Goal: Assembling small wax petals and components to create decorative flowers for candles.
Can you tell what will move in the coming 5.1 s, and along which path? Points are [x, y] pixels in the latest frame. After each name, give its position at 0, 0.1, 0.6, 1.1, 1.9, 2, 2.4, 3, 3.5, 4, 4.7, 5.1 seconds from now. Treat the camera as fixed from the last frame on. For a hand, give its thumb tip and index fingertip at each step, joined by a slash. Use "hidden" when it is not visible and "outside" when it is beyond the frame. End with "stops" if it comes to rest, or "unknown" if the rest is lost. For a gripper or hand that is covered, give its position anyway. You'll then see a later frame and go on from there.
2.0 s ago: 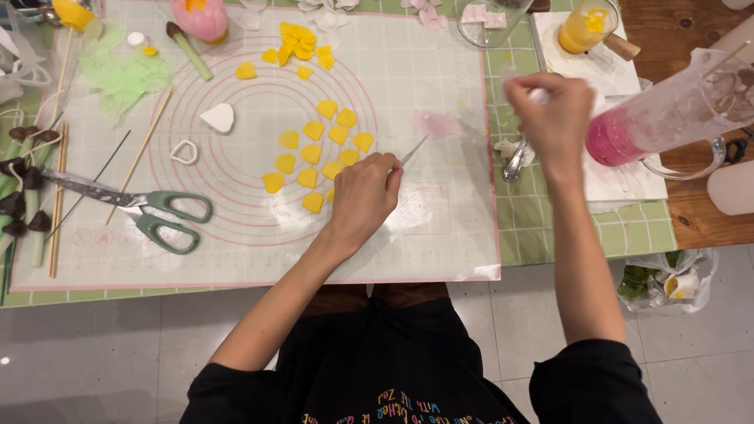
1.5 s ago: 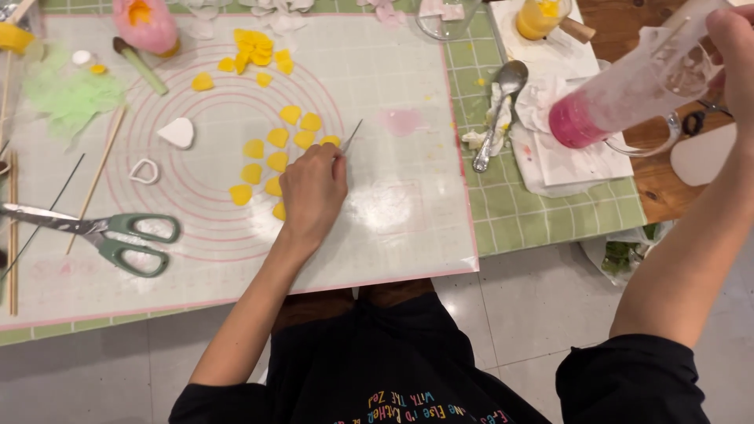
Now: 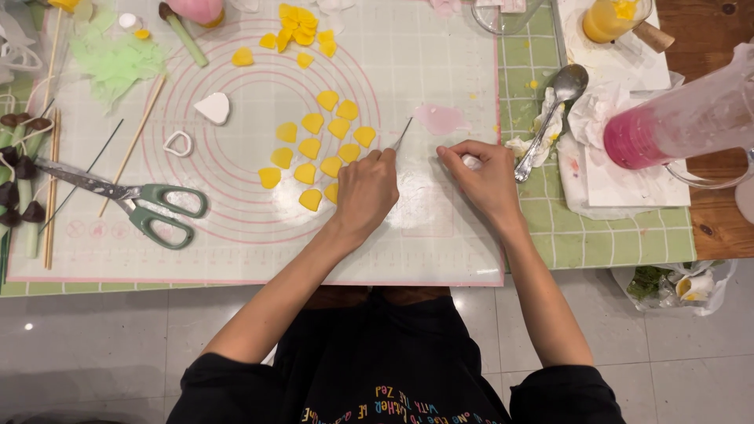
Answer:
metal craft knife: [399, 140] [404, 140] [409, 139] [403, 137] [392, 127] [394, 128] [401, 127] [414, 129] [414, 132] [406, 124] [412, 134] [414, 134]
white petal mold half (base): [471, 161] [471, 160] [476, 160] [476, 160] [480, 122] [483, 128] [490, 132] [499, 142] [485, 135] [459, 114] stops
left hand: [382, 172]/[383, 173] [389, 171]/[393, 169] [397, 162]/[398, 165] [397, 157]/[392, 162] [386, 150]/[383, 151] [385, 151]/[381, 153] [383, 163]/[388, 156] [397, 158]/[402, 153] [406, 149]/[401, 151] [396, 146]/[393, 142] [405, 148]/[403, 150] [407, 146]/[403, 147]
right hand: [443, 152]/[445, 158] [442, 149]/[445, 158] [447, 147]/[448, 158] [447, 147]/[448, 159] [460, 119]/[454, 98] [464, 125]/[458, 105] [468, 124]/[464, 104] [475, 133]/[472, 114] [465, 129]/[461, 108] [447, 117]/[435, 101] [436, 121]/[435, 107] [429, 125]/[431, 108]

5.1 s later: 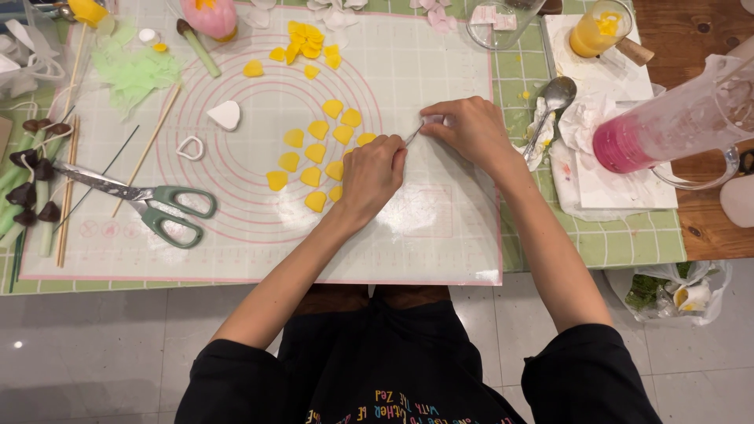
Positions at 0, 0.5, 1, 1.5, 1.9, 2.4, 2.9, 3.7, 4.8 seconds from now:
metal craft knife: [410, 138] [423, 127] [645, 90] [514, 101] [442, 155] [439, 147] stops
white petal mold half (base): [448, 121] [566, 119] outside outside outside [503, 162] [489, 170] [488, 171] [487, 160]
thin pink wax scrap: [428, 119] [451, 113] hidden hidden hidden hidden hidden hidden hidden
left hand: [403, 150]/[400, 150] [413, 134]/[411, 131] [615, 103]/[609, 85] [493, 112]/[491, 106] [431, 167]/[428, 163] [423, 161]/[421, 165] [424, 161]/[423, 163] [427, 158]/[425, 162] [423, 169]/[425, 165]
right hand: [424, 131]/[425, 114] [454, 119]/[454, 113] outside outside outside [474, 159]/[481, 140] [459, 169]/[472, 147] [457, 168]/[471, 147] [461, 156]/[472, 136]

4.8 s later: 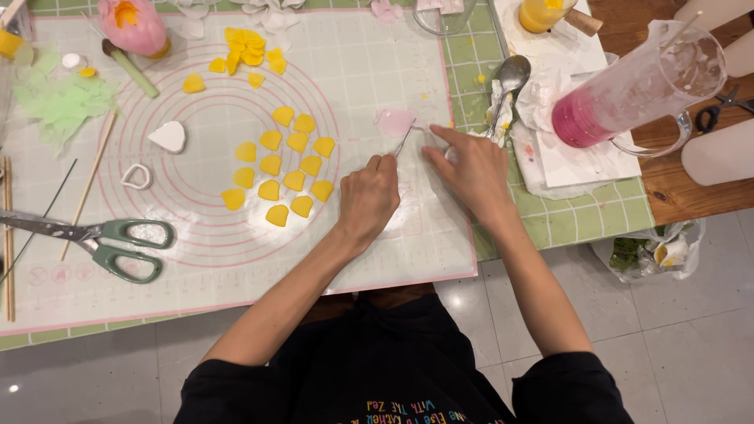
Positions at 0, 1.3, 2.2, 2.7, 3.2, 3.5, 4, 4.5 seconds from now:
metal craft knife: [399, 145] [395, 149] [373, 157] [372, 155] [375, 150] [380, 150] [388, 142] [386, 142]
white petal mold half (base): [451, 154] [737, 71] [526, 123] hidden hidden hidden hidden hidden
left hand: [387, 172]/[389, 168] [385, 163]/[383, 157] [358, 172]/[359, 169] [355, 168]/[355, 166] [361, 164]/[361, 163] [370, 164]/[369, 164] [378, 157]/[377, 158] [377, 157]/[376, 157]
right hand: [423, 154]/[433, 132] [703, 68]/[700, 47] [494, 114]/[503, 106] [396, 183]/[427, 126] stops

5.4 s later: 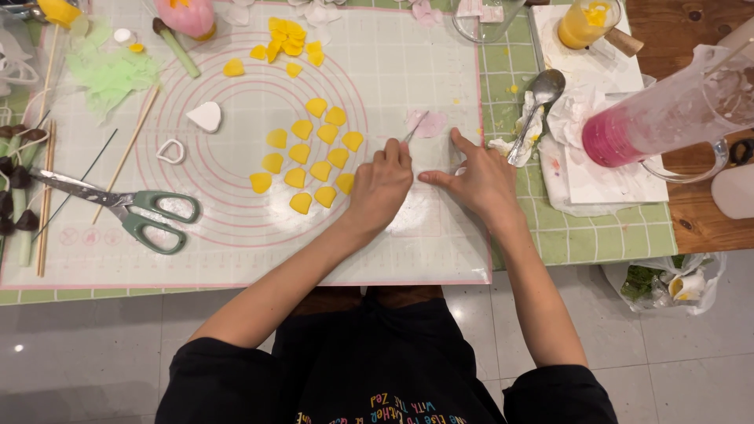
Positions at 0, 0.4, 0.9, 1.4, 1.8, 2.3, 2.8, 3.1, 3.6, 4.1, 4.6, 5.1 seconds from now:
metal craft knife: [410, 134] [409, 137] [404, 143] [398, 143] [245, 119] [121, 158] [134, 149] [139, 146] [140, 140] [146, 144] stops
left hand: [396, 162]/[397, 150] [389, 174]/[397, 159] [395, 159]/[399, 146] [383, 158]/[389, 149] [231, 141]/[235, 130] [127, 172]/[115, 160] [137, 171]/[129, 160] [141, 170]/[133, 157] [140, 173]/[134, 156] [145, 172]/[142, 157] stops
right hand: [419, 184]/[457, 132] [419, 183]/[456, 131] [429, 159]/[413, 126] [429, 130]/[425, 124] [431, 126]/[425, 113] [423, 121]/[424, 111] [450, 129]/[431, 101] [443, 152]/[423, 119] [446, 170]/[425, 132] [558, 137]/[573, 130] [576, 139]/[573, 138] [575, 136]/[574, 138]

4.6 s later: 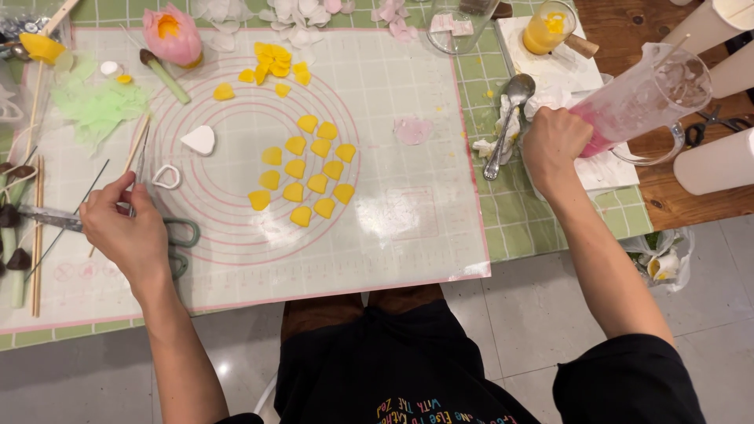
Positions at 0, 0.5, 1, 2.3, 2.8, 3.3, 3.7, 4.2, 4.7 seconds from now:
metal craft knife: [140, 163] [134, 167] [136, 213] [190, 250] [191, 250] [124, 246] [63, 237] stops
white petal mold half (base): hidden hidden hidden [422, 148] [421, 149] [420, 141] [365, 143] [351, 139] [346, 139]
yellow wax petal: [259, 200] [259, 200] [259, 200] [259, 200] [259, 200] [259, 200] [259, 200] [257, 204] [305, 145]
left hand: [138, 194]/[135, 181] [138, 196]/[132, 180] [161, 212]/[149, 200] [202, 264]/[200, 254] [205, 264]/[203, 253] [152, 248]/[147, 241] [236, 207]/[226, 193] [258, 222]/[241, 200] [303, 151]/[308, 139]
right hand: [547, 128]/[544, 128] [545, 125]/[544, 127] [515, 117]/[545, 111] [409, 110]/[413, 129] [408, 111]/[412, 130] [419, 100]/[413, 125] [376, 129]/[358, 117] [360, 131]/[344, 117] [361, 140]/[345, 121]

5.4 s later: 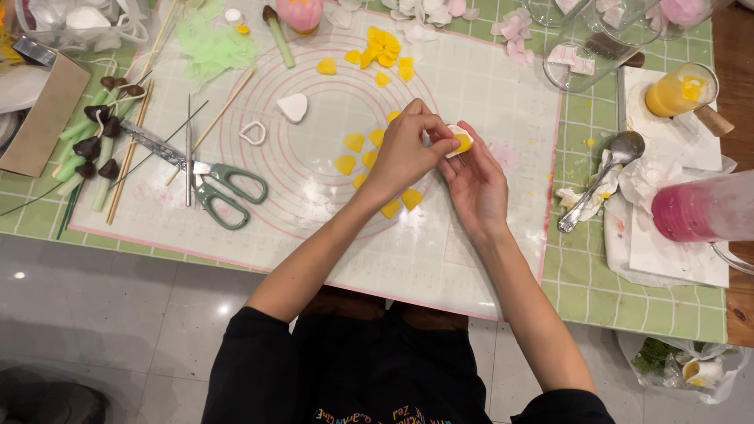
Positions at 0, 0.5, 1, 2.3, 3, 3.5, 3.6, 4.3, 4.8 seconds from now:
white teardrop petal mold half: [293, 107] [293, 107] [293, 107] [365, 109] [457, 146] stops
green-handled scissors: [197, 170] [197, 170] [194, 167] [169, 132] stops
left hand: [456, 144]/[447, 140] [450, 140]/[438, 131] [286, 195]/[273, 170] [368, 119]/[365, 96] [459, 142]/[451, 138] [461, 143]/[453, 137] [462, 135]/[460, 123] [463, 142]/[468, 142] [460, 140]/[464, 140]
right hand: [478, 143]/[458, 122] [476, 144]/[456, 124] [461, 145]/[447, 127] [471, 144]/[450, 129] [492, 136]/[453, 128] [470, 145]/[456, 126] [473, 147]/[459, 130] [467, 149]/[468, 134] [466, 148]/[484, 128]

